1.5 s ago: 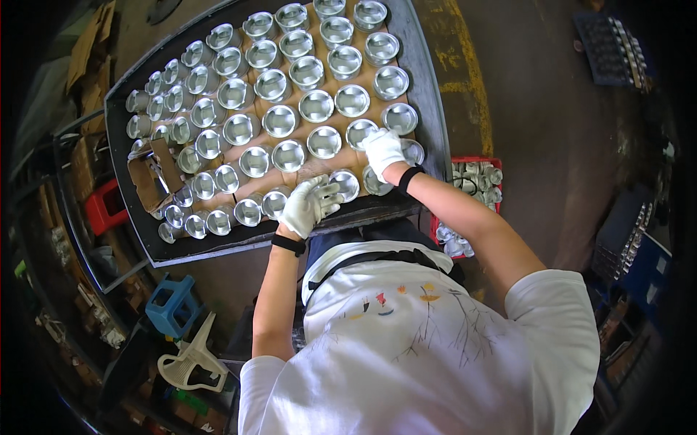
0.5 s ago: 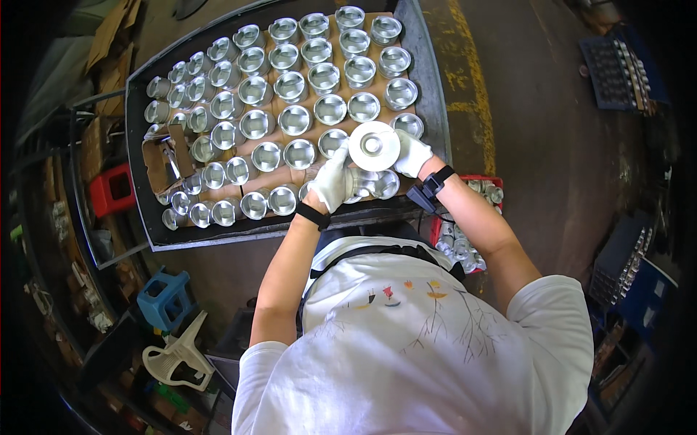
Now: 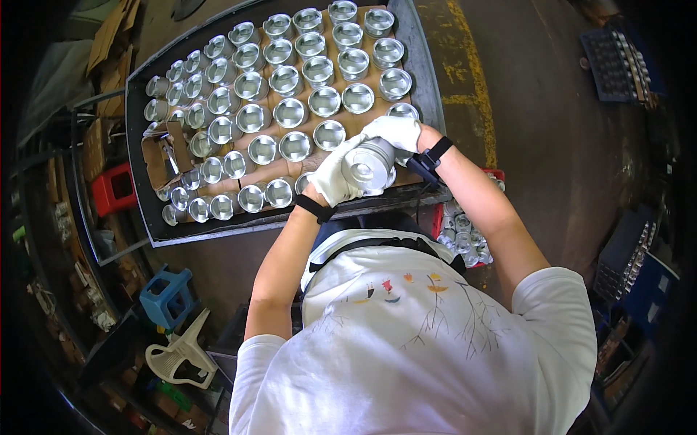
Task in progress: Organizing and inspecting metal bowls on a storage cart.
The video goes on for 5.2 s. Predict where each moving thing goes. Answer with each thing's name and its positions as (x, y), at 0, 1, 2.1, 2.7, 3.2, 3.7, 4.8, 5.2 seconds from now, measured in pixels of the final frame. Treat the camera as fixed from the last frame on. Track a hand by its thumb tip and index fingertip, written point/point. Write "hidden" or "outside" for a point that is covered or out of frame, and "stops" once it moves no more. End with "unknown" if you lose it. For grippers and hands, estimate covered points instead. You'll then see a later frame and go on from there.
silver metal piston: (368, 164) (363, 141) (354, 137) (357, 142) (373, 138) (367, 140) stops
silver metal piston: (357, 98) (357, 98) (357, 98) (357, 98) (357, 98) (354, 96) (360, 130) (356, 150)
left hand: (353, 135)/(375, 141) (343, 130)/(377, 132) (327, 124)/(351, 122) (337, 128)/(358, 128) (321, 165)/(336, 167) (296, 168)/(308, 167) (333, 125)/(356, 129) (333, 132)/(362, 131)
right hand: (368, 129)/(359, 137) (377, 113)/(360, 113) (369, 127)/(363, 127) (378, 123)/(383, 130) (382, 134)/(385, 136) (369, 119)/(369, 117) (367, 139)/(356, 132) (368, 116)/(356, 122)

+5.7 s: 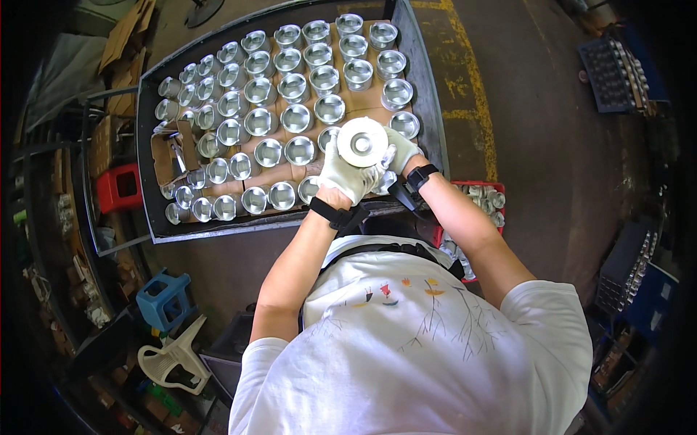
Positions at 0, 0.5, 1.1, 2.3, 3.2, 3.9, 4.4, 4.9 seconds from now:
silver metal piston: (362, 141) (366, 131) (351, 128) (370, 103) (361, 110) stops
silver metal piston: (357, 73) (357, 73) (357, 73) (357, 73) (359, 72) (367, 101) (371, 132) (373, 125)
left hand: (341, 132)/(368, 127) (338, 124)/(364, 122) (325, 120)/(354, 117) (330, 144)/(342, 143) (287, 159)/(297, 157) (326, 120)/(345, 122) (350, 115)/(375, 121) (362, 124)/(387, 118)
right hand: (368, 130)/(354, 129) (387, 107)/(374, 103) (377, 135)/(378, 132) (387, 100)/(382, 98) (364, 89)/(363, 84) (376, 113)/(373, 107) (375, 102)/(364, 109) (383, 115)/(369, 114)

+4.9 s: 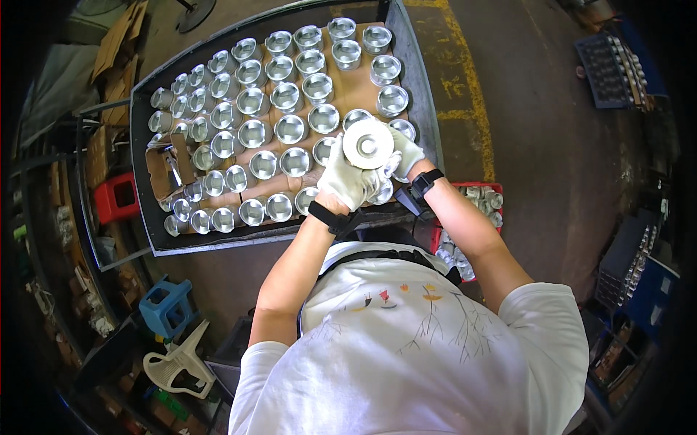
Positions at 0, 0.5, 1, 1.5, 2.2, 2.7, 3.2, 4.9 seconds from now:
silver metal piston: (367, 144) (363, 140) (361, 133) (353, 132) (367, 145) (359, 145) (359, 149) (356, 116)
left hand: (355, 145)/(381, 135) (342, 130)/(372, 129) (337, 126)/(359, 124) (330, 125)/(357, 124) (340, 131)/(362, 128) (336, 131)/(366, 131) (340, 130)/(364, 132) (354, 152)/(349, 130)
right hand: (377, 127)/(362, 127) (385, 111)/(370, 111) (377, 116)/(367, 111) (375, 129)/(373, 127) (373, 131)/(365, 125) (385, 112)/(382, 113) (380, 144)/(378, 145) (376, 113)/(371, 114)

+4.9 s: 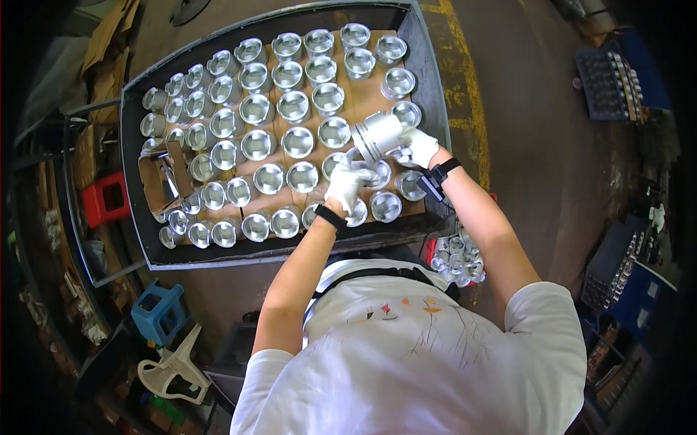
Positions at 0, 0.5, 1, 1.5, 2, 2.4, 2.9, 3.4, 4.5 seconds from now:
silver metal piston: (377, 136) (374, 102) stops
silver metal piston: (359, 62) (359, 62) (360, 61) (363, 60) (381, 130) (372, 161) (371, 157) (363, 166) (364, 163)
left hand: (373, 173)/(367, 148) (324, 191)/(323, 182) (309, 191)/(309, 182) (300, 186)/(300, 177) (341, 156)/(351, 150) (350, 145)/(380, 146) (340, 147)/(364, 142) (331, 150)/(360, 144) (336, 151)/(364, 149)
right hand: (393, 131)/(388, 131) (383, 101)/(389, 102) (370, 77)/(370, 75) (376, 63)/(375, 65) (388, 131)/(382, 127) (386, 162)/(377, 152) (387, 163)/(380, 146) (385, 173)/(384, 156) (390, 138)/(386, 135)

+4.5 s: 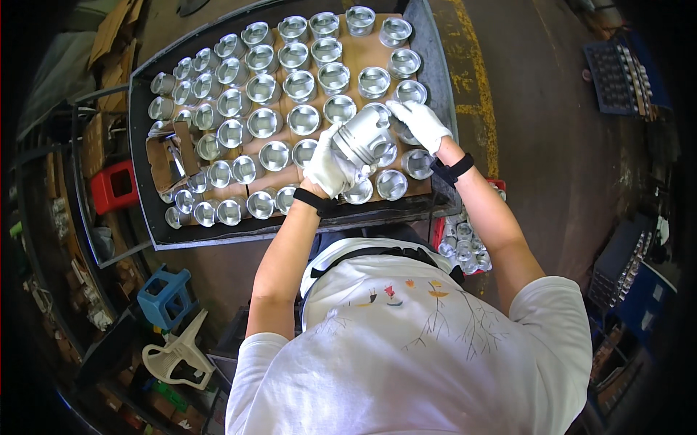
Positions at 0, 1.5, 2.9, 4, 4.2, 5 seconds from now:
silver metal piston: (365, 134) (376, 133) (161, 233) (212, 170) (214, 170) (233, 159)
small cardboard tool box: (172, 156) (172, 156) (176, 152) (252, 148) (271, 144) (205, 171)
left hand: (336, 123)/(365, 123) (379, 165)/(382, 139) (165, 254)/(160, 223) (212, 191)/(216, 170) (217, 193)/(217, 171) (238, 182)/(231, 161)
right hand: (391, 111)/(388, 110) (395, 130)/(390, 129) (198, 145)/(212, 146) (286, 160)/(294, 158) (289, 153)/(291, 154) (266, 156)/(265, 163)

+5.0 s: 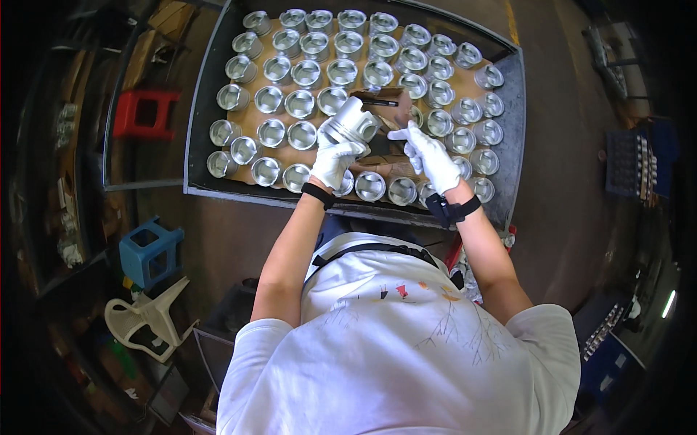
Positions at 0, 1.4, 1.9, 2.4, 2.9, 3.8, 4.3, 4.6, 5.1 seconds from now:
silver metal piston: (352, 124) (373, 124) (372, 126) (371, 127) (371, 126) (373, 128) (371, 128) (373, 129) (377, 137)
thin metal scraper blade: (394, 127) (384, 147) (383, 149) (382, 150) (383, 151) (383, 152) (382, 154) (383, 153) (415, 122)
left hand: (357, 148)/(349, 124) (379, 150)/(373, 133) (375, 151)/(373, 138) (374, 152)/(370, 139) (374, 152)/(373, 140) (374, 151)/(374, 137) (372, 152)/(366, 136) (373, 153)/(365, 135) (360, 148)/(375, 135)
right hand: (408, 135)/(395, 141) (391, 159)/(392, 149) (390, 160)/(391, 152) (388, 163)/(392, 154) (389, 161)/(393, 157) (388, 164)/(394, 159) (389, 164)/(393, 161) (389, 164)/(394, 161) (423, 132)/(424, 130)

